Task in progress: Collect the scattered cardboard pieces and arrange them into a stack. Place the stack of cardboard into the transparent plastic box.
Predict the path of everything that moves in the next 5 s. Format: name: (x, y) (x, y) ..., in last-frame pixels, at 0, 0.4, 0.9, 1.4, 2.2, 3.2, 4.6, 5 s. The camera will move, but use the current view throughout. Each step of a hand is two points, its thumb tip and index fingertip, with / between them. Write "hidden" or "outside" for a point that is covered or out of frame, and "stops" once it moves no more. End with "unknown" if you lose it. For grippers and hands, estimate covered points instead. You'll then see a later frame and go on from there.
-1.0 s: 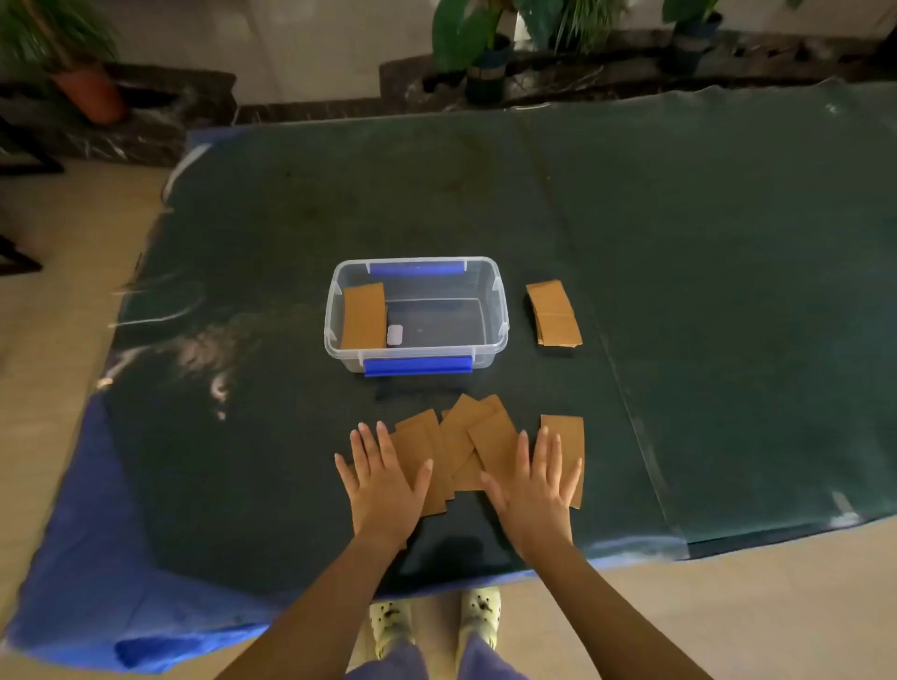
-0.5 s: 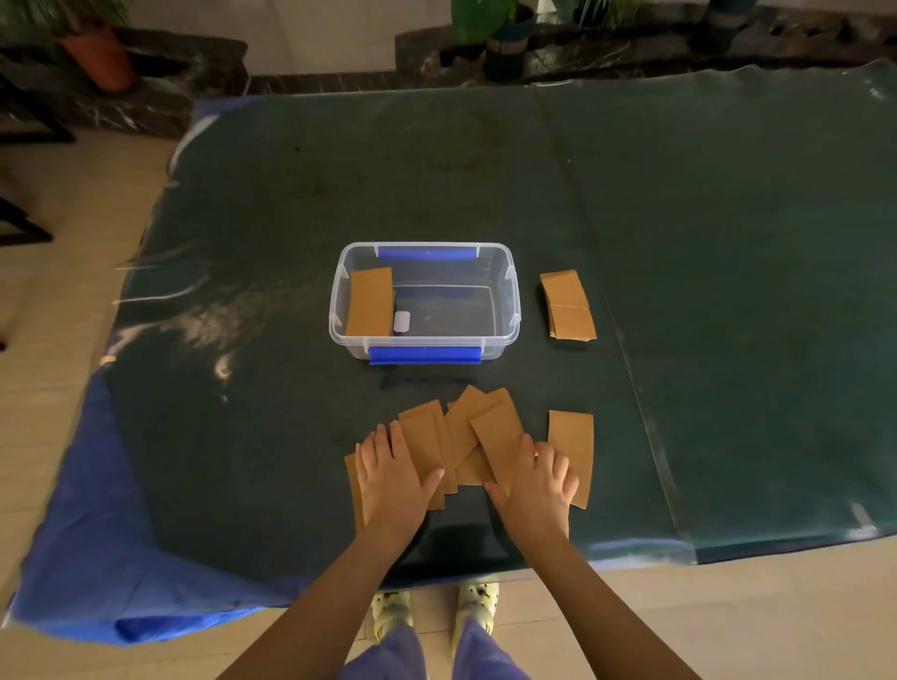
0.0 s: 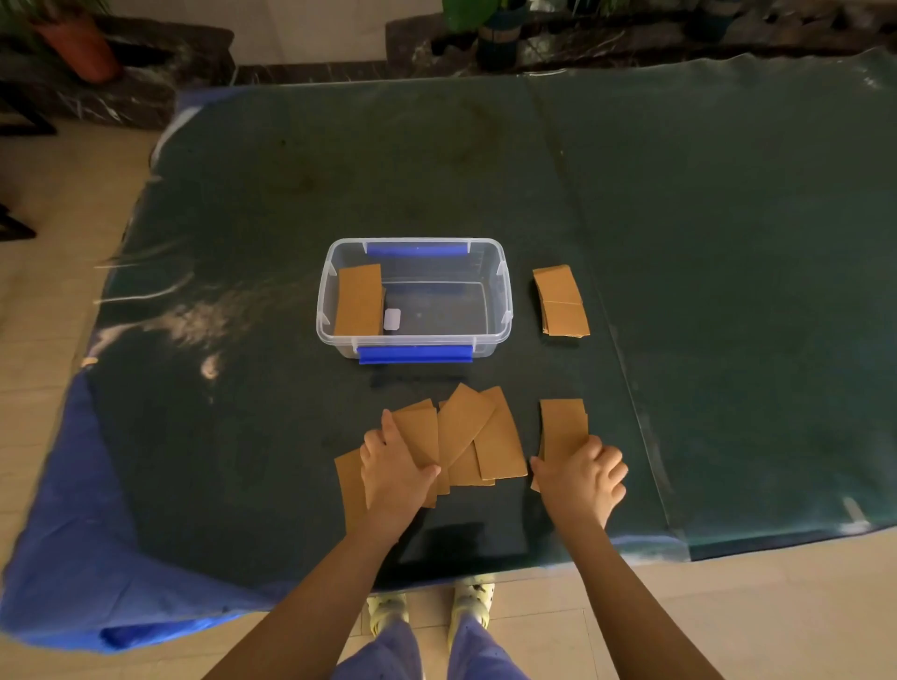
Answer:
bunch of brown cardboard pieces: (455, 440) (463, 439) (457, 449) (472, 439) (465, 436) (560, 284) (455, 422) (435, 437)
small stack of brown cardboard: (561, 301) (561, 301) (561, 301) (561, 301) (561, 301) (574, 335) hidden hidden
brown cardboard piece: (563, 440) (566, 439) (475, 416) hidden hidden hidden hidden hidden
brown cardboard piece: (353, 491) (353, 491) (369, 492) (461, 430) hidden hidden hidden hidden
left hand: (439, 463)/(380, 410) (454, 445)/(413, 405) (382, 497)/(331, 472) (466, 424)/(442, 423) (474, 433)/(433, 400) (570, 286)/(551, 278) (465, 465)/(456, 389) (415, 441)/(373, 395)
right hand: (531, 457)/(592, 447) (548, 448)/(595, 439) (474, 422)/(509, 407) (516, 425)/(514, 438) (478, 436)/(490, 424) (579, 288)/(580, 284) (458, 437)/(466, 367) (452, 453)/(452, 390)

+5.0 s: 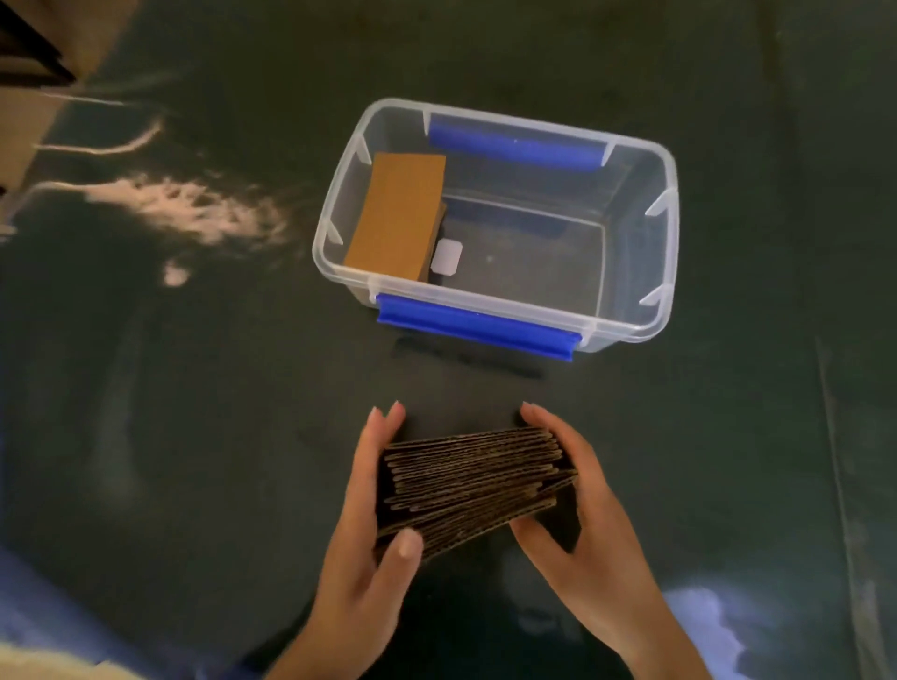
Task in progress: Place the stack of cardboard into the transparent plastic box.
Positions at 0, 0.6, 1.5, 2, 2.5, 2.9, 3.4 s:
bunch of brown cardboard pieces: (474, 488) (482, 471) (511, 469) (577, 250) (586, 261) (597, 260) (592, 268)
left hand: (436, 525)/(376, 397) (410, 443)/(436, 438) (504, 499)/(504, 412) (597, 183)/(550, 199) (607, 233)/(556, 248) (612, 234)/(568, 237) (608, 266)/(570, 247)
right hand: (496, 513)/(523, 408) (577, 452)/(523, 399) (707, 328)/(734, 287) (654, 284)/(678, 217) (660, 266)/(689, 216) (669, 264)/(687, 219) (664, 271)/(682, 222)

